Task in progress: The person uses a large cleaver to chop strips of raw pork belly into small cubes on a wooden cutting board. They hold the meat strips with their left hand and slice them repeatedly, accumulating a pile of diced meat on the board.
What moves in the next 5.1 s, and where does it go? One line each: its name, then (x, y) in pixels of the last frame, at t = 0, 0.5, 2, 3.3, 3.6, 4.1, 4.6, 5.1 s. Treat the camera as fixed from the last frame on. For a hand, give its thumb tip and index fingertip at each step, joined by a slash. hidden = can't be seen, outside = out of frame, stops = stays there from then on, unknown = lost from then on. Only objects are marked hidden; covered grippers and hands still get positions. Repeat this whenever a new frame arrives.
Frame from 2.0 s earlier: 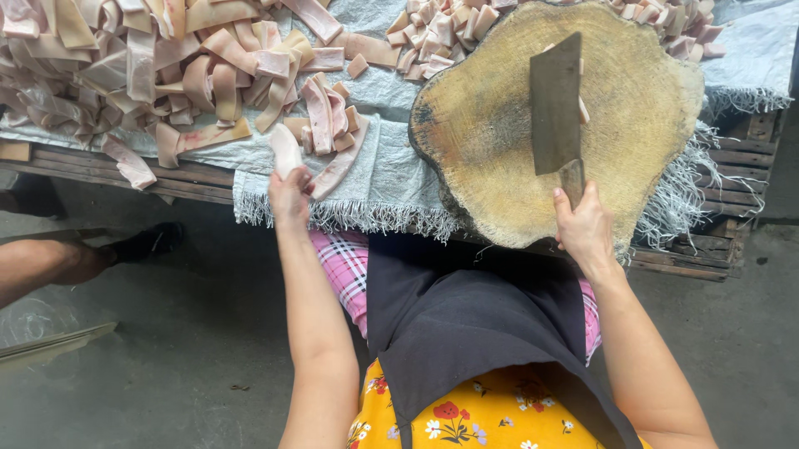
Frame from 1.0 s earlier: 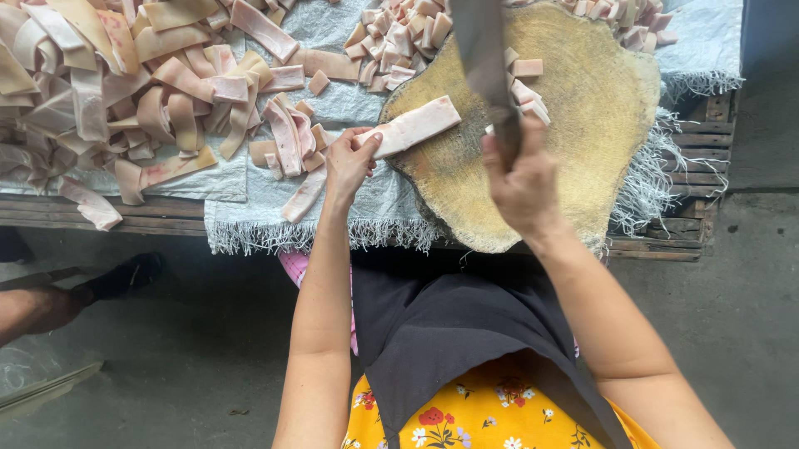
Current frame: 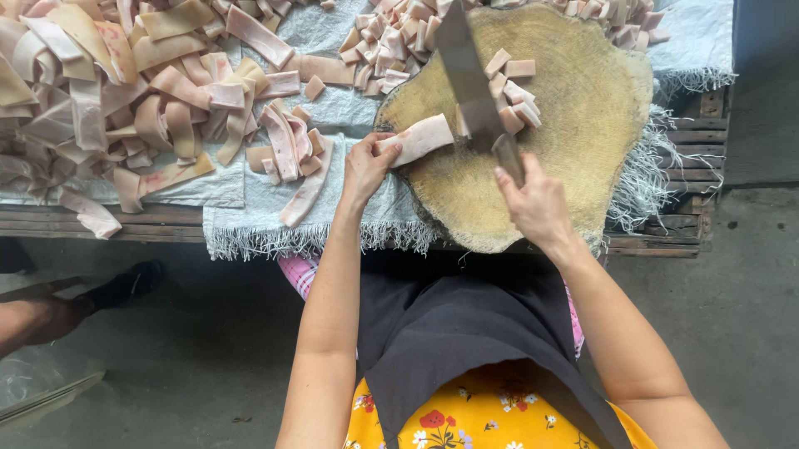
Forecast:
large steel cleaver: (473, 90) (457, 105) (447, 88) (421, 126) (452, 109) (480, 97) (493, 120) (509, 119)
wide pale pork strip: (418, 138) (425, 143) (429, 148) (422, 153) (424, 155) (418, 152) hidden hidden
long narrow pale pork strip: (310, 188) (310, 188) (310, 188) (310, 188) (310, 188) (310, 188) (310, 188) (367, 137)
small heap of diced pork: (512, 95) (512, 95) (512, 95) (512, 95) (512, 95) (512, 95) (497, 100) (527, 88)
left hand: (398, 144)/(393, 135) (409, 148)/(403, 139) (419, 148)/(410, 144) (411, 144)/(404, 132) (422, 149)/(417, 134) (295, 195)/(271, 184) (327, 201)/(316, 199) (359, 133)/(366, 124)
right hand: (498, 173)/(509, 164) (484, 179)/(500, 172) (469, 180)/(484, 168) (453, 197)/(471, 188) (477, 177)/(478, 179) (500, 190)/(507, 192) (517, 191)/(536, 188) (520, 192)/(536, 191)

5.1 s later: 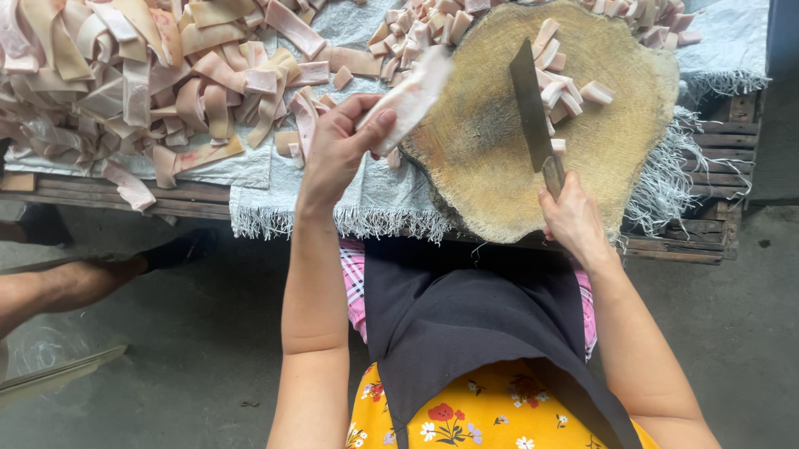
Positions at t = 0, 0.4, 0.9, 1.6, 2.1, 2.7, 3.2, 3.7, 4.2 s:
large steel cleaver: (533, 115) (529, 102) (493, 100) (511, 68) (497, 86) (481, 76) (474, 106) (453, 118) (493, 73)
long narrow pale pork strip: (406, 102) (451, 137) (452, 140) (449, 144) (446, 148) (448, 146) (450, 140) (442, 148) (451, 145)
left hand: (387, 119)/(393, 112) (410, 147)/(402, 145) (411, 153)/(404, 149) (421, 152)/(415, 147) (429, 152)/(421, 148) (435, 150)/(432, 143) (438, 150)/(428, 144) (428, 151)/(418, 147) (436, 150)/(428, 142)
right hand: (541, 188)/(558, 188) (541, 178)/(556, 179) (512, 174)/(527, 173) (530, 163)/(542, 159) (521, 169)/(532, 162) (509, 173)/(519, 167) (500, 191)/(511, 188) (483, 182)/(496, 181) (498, 174)/(513, 167)

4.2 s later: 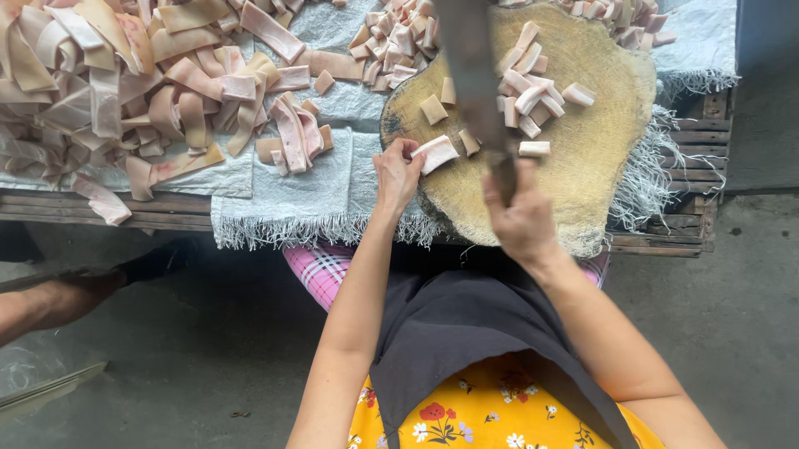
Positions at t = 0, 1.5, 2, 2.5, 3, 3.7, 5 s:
large steel cleaver: (476, 81) (426, 149) (469, 128) (468, 128) (467, 128) (468, 131) (443, 119)
red-speckled pink pork strip: (290, 136) (290, 136) (290, 136) (285, 118) (288, 133) (297, 175) (424, 158)
small heap of diced pork: (529, 92) (529, 92) (513, 90) stops
left hand: (421, 156)/(413, 149) (386, 167)/(377, 152) (281, 155)/(269, 136) (322, 137)/(309, 120) (304, 156)/(284, 153) (294, 187)/(297, 186) (394, 174)/(386, 165)
right hand: (484, 181)/(499, 173) (461, 214)/(477, 214) (493, 201)/(511, 199) (491, 198)/(510, 194) (491, 200)/(510, 196) (493, 203)/(512, 198) (472, 191)/(491, 184)

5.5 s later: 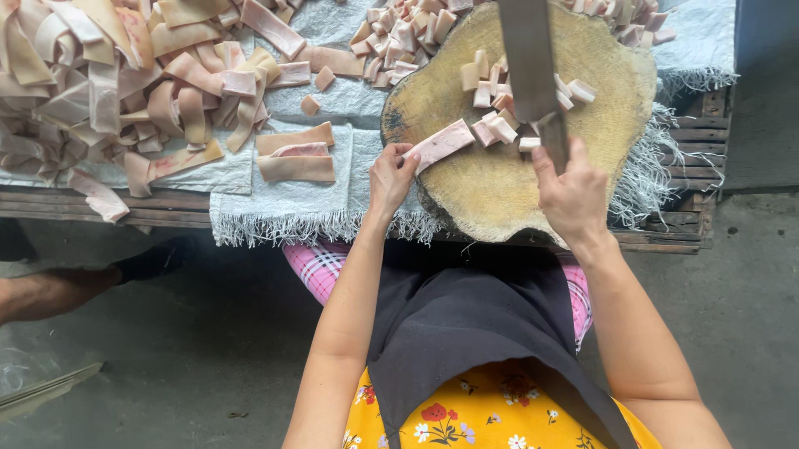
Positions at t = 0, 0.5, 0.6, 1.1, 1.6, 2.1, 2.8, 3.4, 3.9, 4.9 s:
large steel cleaver: (531, 65) (481, 93) (513, 65) (492, 70) (468, 90) (450, 116) (479, 138) (509, 117) (515, 114) (519, 74)
pink pork strip with tan skin: (297, 170) (297, 170) (297, 170) (297, 170) (297, 170) (297, 170) (308, 169) (365, 182) (369, 135) (458, 147)
small heap of diced pork: (512, 100) (512, 100) (512, 100) (512, 100) (512, 100) (512, 100) (508, 95) (533, 100) (584, 87) (584, 87)
left hand: (416, 156)/(407, 148) (420, 149)/(412, 144) (424, 148)/(416, 143) (433, 150)/(426, 147) (439, 147)/(435, 142) (435, 148)/(432, 140) (282, 151)/(261, 155) (343, 167)/(322, 159) (370, 145)/(372, 127) (421, 156)/(415, 150)
right hand: (535, 151)/(548, 149) (509, 175)/(522, 171) (525, 170)/(536, 167) (518, 173)/(528, 168) (499, 179)/(515, 170) (487, 183)/(500, 185) (513, 211)/(529, 203) (527, 192)/(550, 191) (531, 190)/(553, 184) (529, 179)/(545, 167)

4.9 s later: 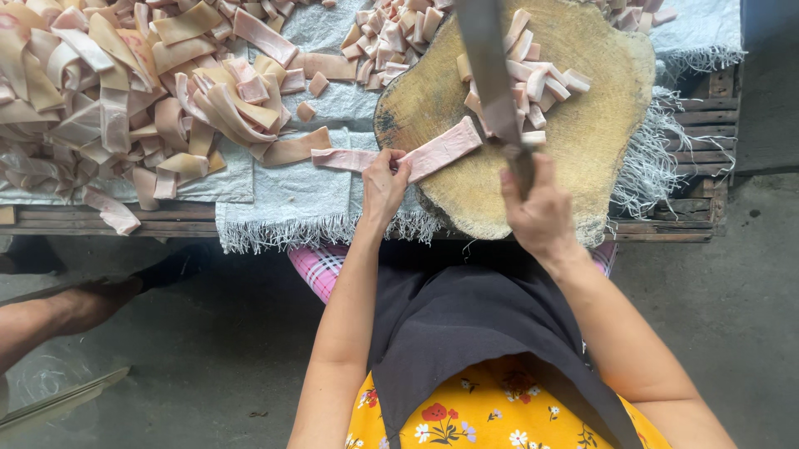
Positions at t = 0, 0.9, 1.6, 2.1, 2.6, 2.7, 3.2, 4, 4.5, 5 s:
large steel cleaver: (489, 75) (476, 86) (498, 73) (470, 78) (451, 119) (467, 115) (474, 80) (419, 136) (495, 120) (491, 117)
pink pork strip with tan skin: (439, 150) (432, 153) (430, 152) (430, 153) (425, 158) (423, 158) (436, 143) hidden hidden hidden
short pink pork strip: (345, 158) (345, 158) (345, 158) (345, 158) (345, 158) (345, 158) (345, 158) (345, 158) (340, 170) (398, 143)
small heap of diced pork: (532, 85) (532, 85) (532, 85) (532, 85) (532, 85) (532, 85) (532, 85) (532, 85) (513, 92) (517, 92)
left hand: (407, 161)/(401, 156) (409, 155)/(406, 151) (414, 152)/(412, 148) (417, 152)/(414, 146) (412, 152)/(403, 141) (403, 160)/(419, 131) (431, 162)/(415, 132) (309, 162)/(292, 159) (331, 160)/(327, 164) (376, 139)/(373, 133)
right hand: (507, 176)/(524, 163) (504, 171)/(519, 164) (508, 172)/(520, 168) (497, 177)/(510, 171) (488, 190)/(501, 189) (497, 186)/(512, 186) (488, 179)/(500, 176) (467, 210)/(482, 205) (525, 191)/(545, 186) (523, 190)/(541, 190)

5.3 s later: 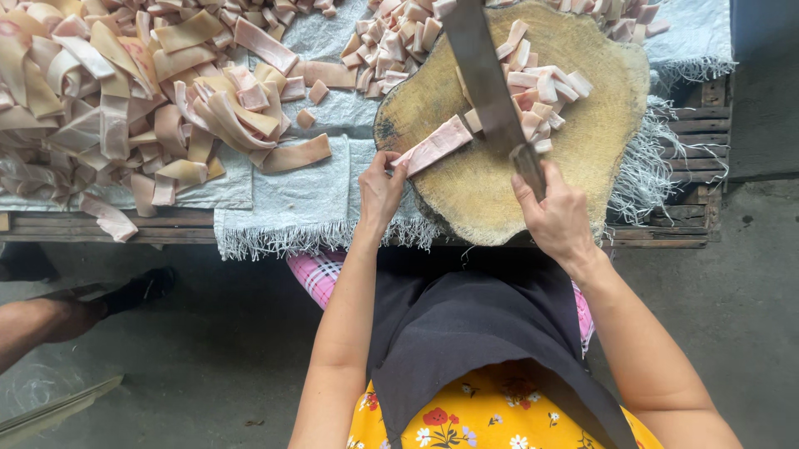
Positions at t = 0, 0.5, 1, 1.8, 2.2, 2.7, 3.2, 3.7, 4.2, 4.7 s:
large steel cleaver: (486, 85) (463, 107) (451, 114) (493, 78) (443, 116) (426, 126) (421, 133) (507, 133) (508, 129) (504, 125)
tan-skinned pork strip: (297, 155) (297, 155) (297, 155) (297, 155) (297, 155) (297, 155) (297, 155) (290, 156) (298, 144) (440, 149)
left hand: (403, 162)/(396, 157) (399, 163)/(394, 158) (405, 160)/(400, 156) (421, 159)/(415, 152) (422, 156)/(422, 155) (422, 156)/(418, 150) (312, 176)/(297, 166) (278, 161)/(272, 165) (331, 148)/(318, 146) (404, 155)/(387, 149)
right hand: (518, 180)/(529, 174) (496, 179)/(511, 176) (485, 185)/(499, 184) (508, 174)/(521, 168) (479, 189)/(494, 185) (460, 195)/(480, 188) (465, 217)/(480, 207) (531, 206)/(549, 209) (532, 200)/(550, 201) (529, 202)/(547, 195)

